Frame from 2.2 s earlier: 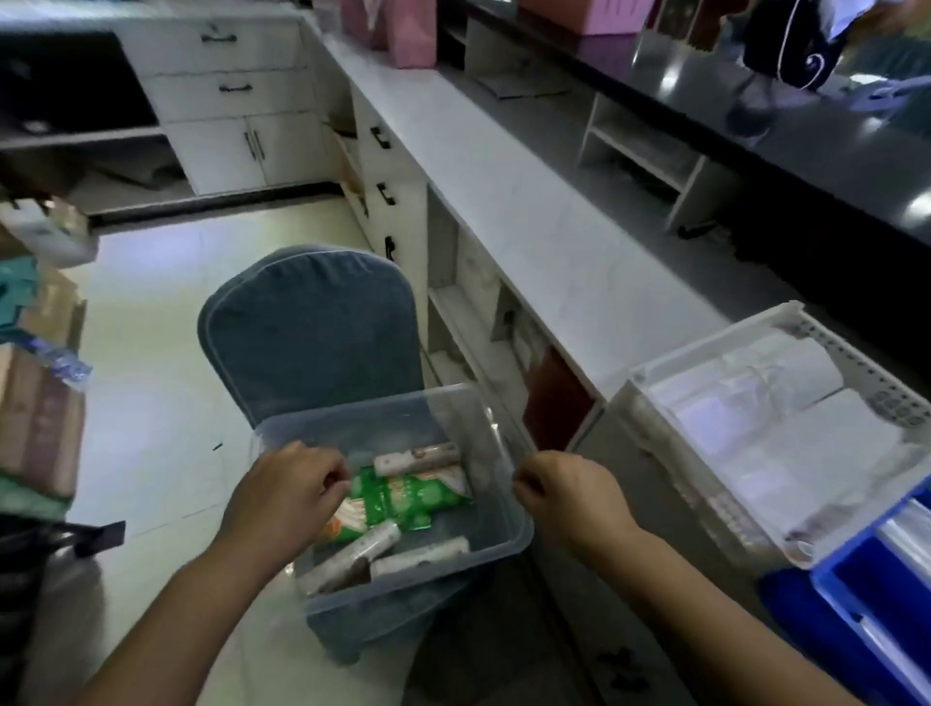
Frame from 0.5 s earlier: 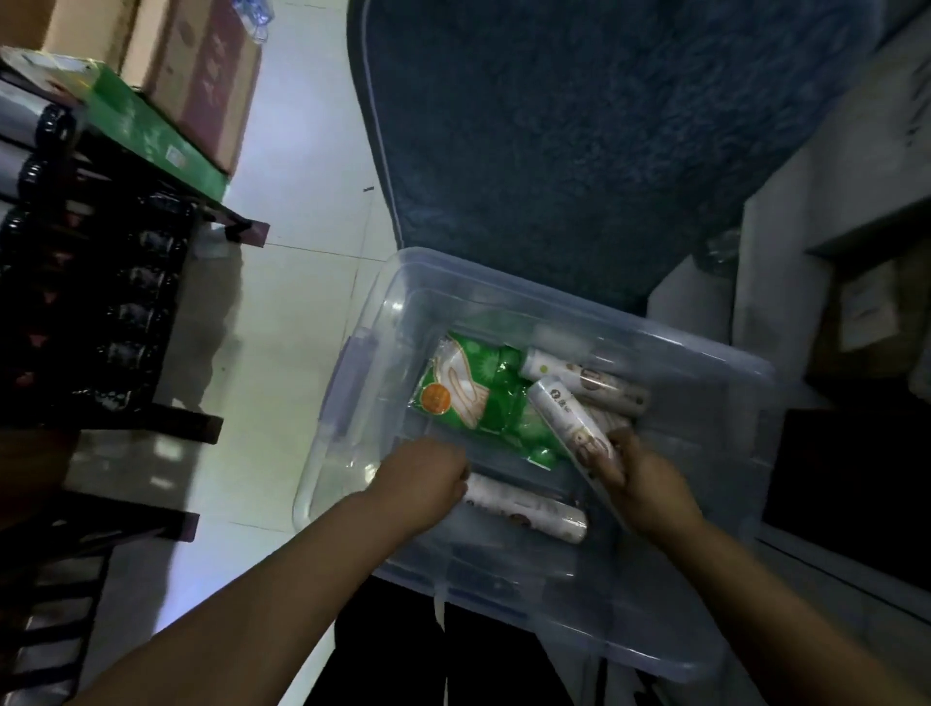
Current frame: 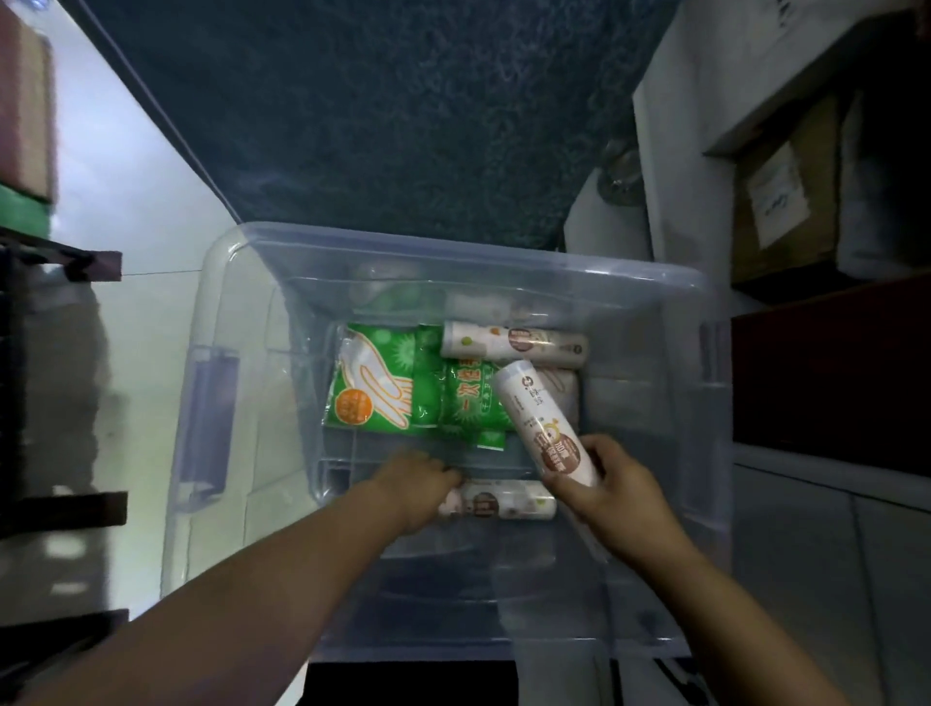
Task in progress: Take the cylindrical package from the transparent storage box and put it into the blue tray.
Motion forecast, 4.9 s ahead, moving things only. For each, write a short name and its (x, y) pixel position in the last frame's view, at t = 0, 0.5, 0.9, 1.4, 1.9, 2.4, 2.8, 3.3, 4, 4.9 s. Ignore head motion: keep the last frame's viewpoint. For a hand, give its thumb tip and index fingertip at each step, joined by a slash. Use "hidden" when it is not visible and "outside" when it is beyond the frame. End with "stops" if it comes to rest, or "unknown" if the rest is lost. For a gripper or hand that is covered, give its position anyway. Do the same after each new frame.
white cylindrical package with brown label: (550, 434) (598, 458) outside hidden hidden hidden hidden hidden hidden hidden
white cylindrical package with brown label: (492, 499) (488, 498) (519, 490) outside hidden hidden hidden hidden hidden hidden
left hand: (438, 504)/(455, 472) (446, 525)/(437, 490) (461, 647)/(432, 543) unknown
right hand: (543, 480)/(561, 453) (569, 514)/(609, 472) outside unknown

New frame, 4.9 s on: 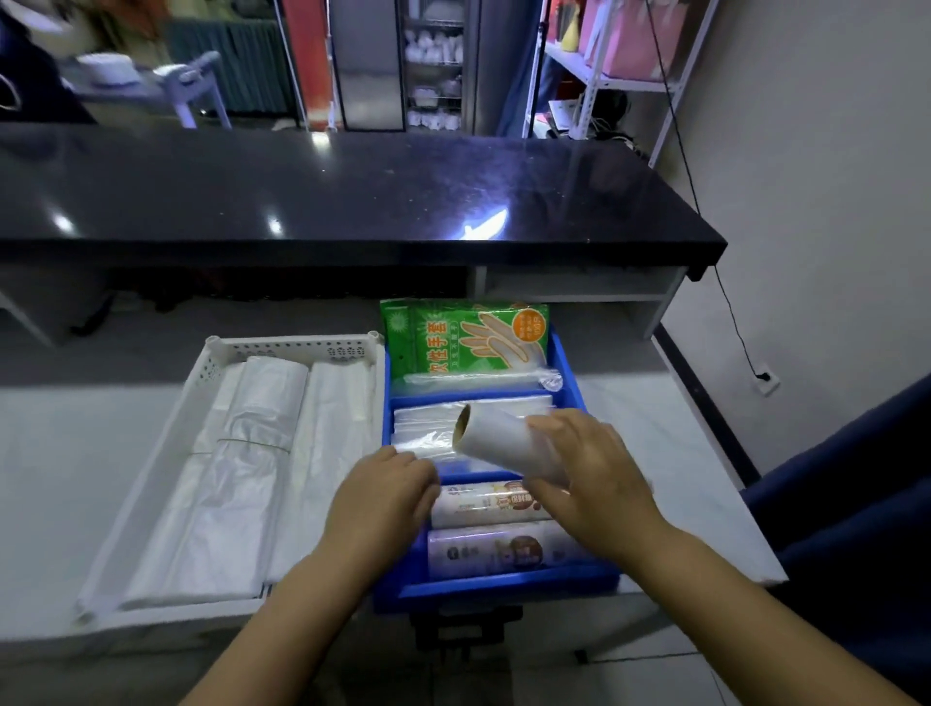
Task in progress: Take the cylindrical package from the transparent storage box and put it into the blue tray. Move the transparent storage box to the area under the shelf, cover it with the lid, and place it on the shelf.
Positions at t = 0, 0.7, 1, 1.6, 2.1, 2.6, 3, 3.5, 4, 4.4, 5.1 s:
plain cling film roll: (524, 447) (511, 516) (517, 515) (494, 514) stops
left hand: (443, 481)/(439, 479) (347, 528)/(356, 528) (305, 602)/(313, 596) outside unknown
right hand: (523, 491)/(525, 428) (493, 551)/(473, 499) (471, 553)/(449, 504) outside outside outside outside outside outside outside outside

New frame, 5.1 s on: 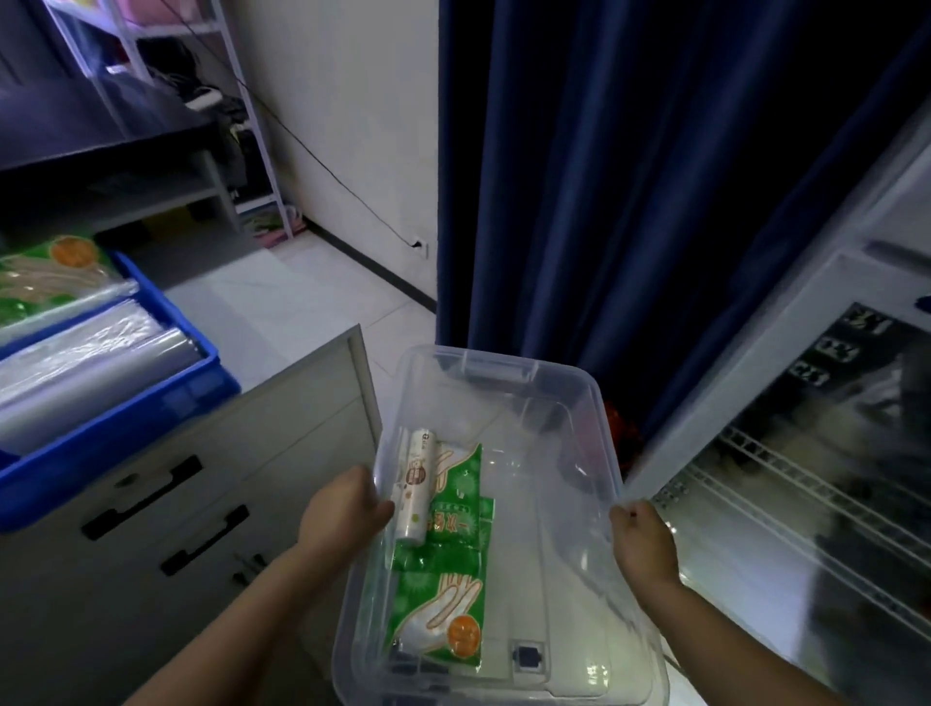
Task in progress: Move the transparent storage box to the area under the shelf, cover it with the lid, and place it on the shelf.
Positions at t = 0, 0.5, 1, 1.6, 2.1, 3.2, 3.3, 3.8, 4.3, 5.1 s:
transparent storage box: (498, 531) (494, 366) (468, 276) (390, 230) (340, 201) (195, 148) (181, 148) (103, 147) outside outside
left hand: (387, 499)/(372, 499) (406, 316)/(392, 314) (405, 250)/(394, 247) (331, 210)/(322, 206) (283, 182)/(276, 180) (142, 140)/(138, 137) (129, 140)/(126, 135) (59, 147)/(61, 147) outside outside
right hand: (616, 510)/(612, 524) (576, 328)/(572, 340) (530, 231)/(531, 237) (430, 184)/(431, 186) (372, 153)/(375, 157) (208, 113)/(212, 110) (193, 113)/(197, 113) (87, 111)/(89, 103) outside outside

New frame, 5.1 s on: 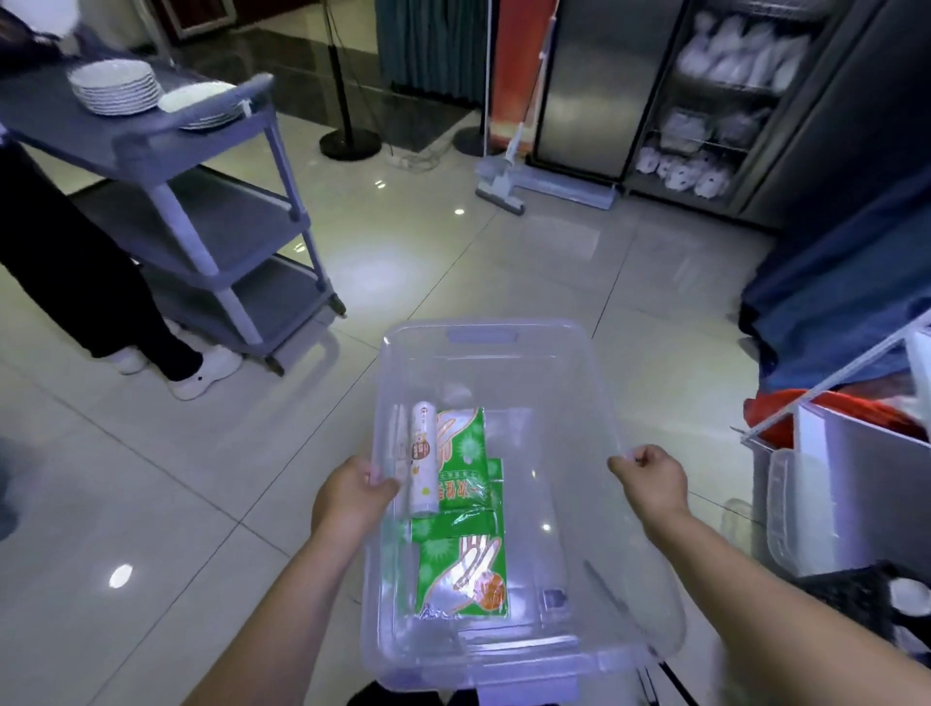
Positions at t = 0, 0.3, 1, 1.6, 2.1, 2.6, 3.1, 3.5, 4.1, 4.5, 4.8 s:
transparent storage box: (512, 507) (538, 388) (621, 312) (694, 342) (671, 383) stops
transparent box lid: (793, 512) (793, 512) (793, 512) (793, 512) (793, 512) (793, 512) (793, 512) (810, 518) (722, 439) (675, 400) (665, 402)
left hand: (393, 482)/(377, 489) (440, 355)/(429, 362) (566, 267)/(558, 261) (644, 311)/(635, 311) (630, 359)/(624, 356) (628, 379)/(624, 374) (673, 371)/(680, 363) (687, 389)/(700, 386) (713, 383)/(703, 380) (652, 363)/(641, 359) (639, 370)/(626, 364)
right hand: (614, 464)/(625, 470) (626, 369)/(631, 371) (700, 340)/(703, 340) (753, 369)/(759, 371) (714, 412)/(716, 415) (721, 420)/(724, 423) (769, 464)/(757, 463) (787, 492)/(771, 487) (700, 454)/(702, 453) (668, 430)/(668, 437) (661, 434)/(666, 453)

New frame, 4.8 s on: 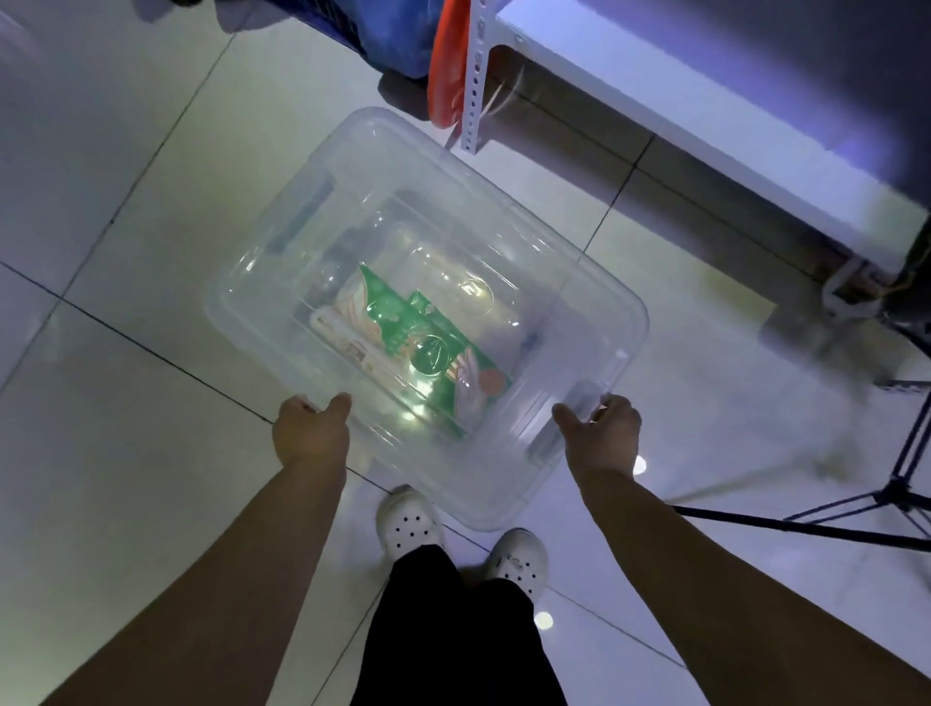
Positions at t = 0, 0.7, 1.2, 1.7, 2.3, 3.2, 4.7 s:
transparent storage box: (425, 332) (425, 332) (425, 332) (425, 332) (425, 332) (760, 188) outside
transparent box lid: (428, 314) (466, 296) (468, 294) (476, 302) (485, 303) (715, 211) outside
left hand: (347, 389)/(315, 404) (418, 403)/(327, 392) (448, 395)/(436, 325) (416, 351)/(402, 297) (327, 230)/(298, 226) outside outside
right hand: (556, 406)/(595, 402) (613, 353)/(634, 353) (620, 350)/(627, 369) (633, 350)/(647, 346) (568, 326)/(563, 299) (908, 371)/(902, 389) outside

